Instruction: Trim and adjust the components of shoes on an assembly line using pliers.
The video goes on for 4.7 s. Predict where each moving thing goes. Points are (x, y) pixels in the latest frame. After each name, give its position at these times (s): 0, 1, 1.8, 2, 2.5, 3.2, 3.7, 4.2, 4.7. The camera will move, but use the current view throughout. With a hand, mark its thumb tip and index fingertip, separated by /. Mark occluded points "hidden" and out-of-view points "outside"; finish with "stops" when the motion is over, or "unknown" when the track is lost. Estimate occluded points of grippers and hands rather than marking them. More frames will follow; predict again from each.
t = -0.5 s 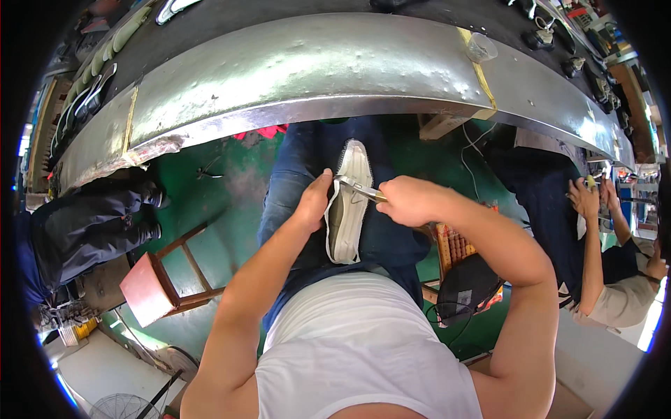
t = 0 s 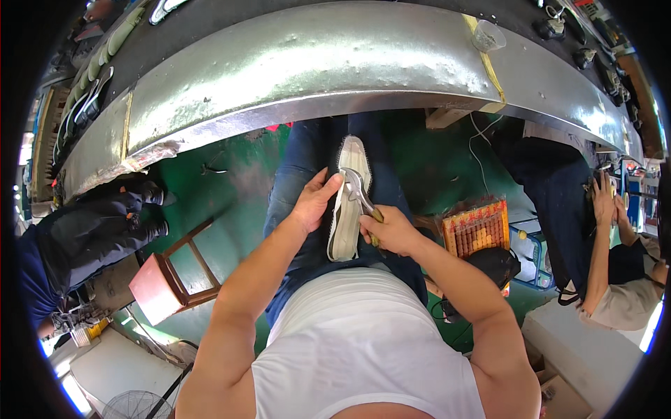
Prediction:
black shoe with white insole on a last: (349, 199) (347, 202) (350, 203) (348, 204) (352, 205) (348, 204) (353, 203) (338, 203) (300, 135)
metal lasting pliers: (365, 202) (370, 216) (379, 229) (369, 234) (377, 241) (371, 260) (370, 232) (394, 188) (399, 195)
left hand: (340, 175)/(344, 168) (354, 178)/(340, 173) (352, 196)/(338, 173) (352, 195)/(338, 175) (353, 213)/(331, 176) (353, 211)/(322, 177) (349, 234)/(319, 198) (335, 225)/(320, 192) (254, 141)/(324, 129)
right hand: (360, 221)/(364, 232) (392, 228)/(387, 208) (392, 240)/(398, 232) (386, 243)/(389, 234) (389, 256)/(396, 248) (389, 275)/(395, 266) (372, 249)/(384, 245) (395, 191)/(388, 204) (398, 211)/(404, 217)

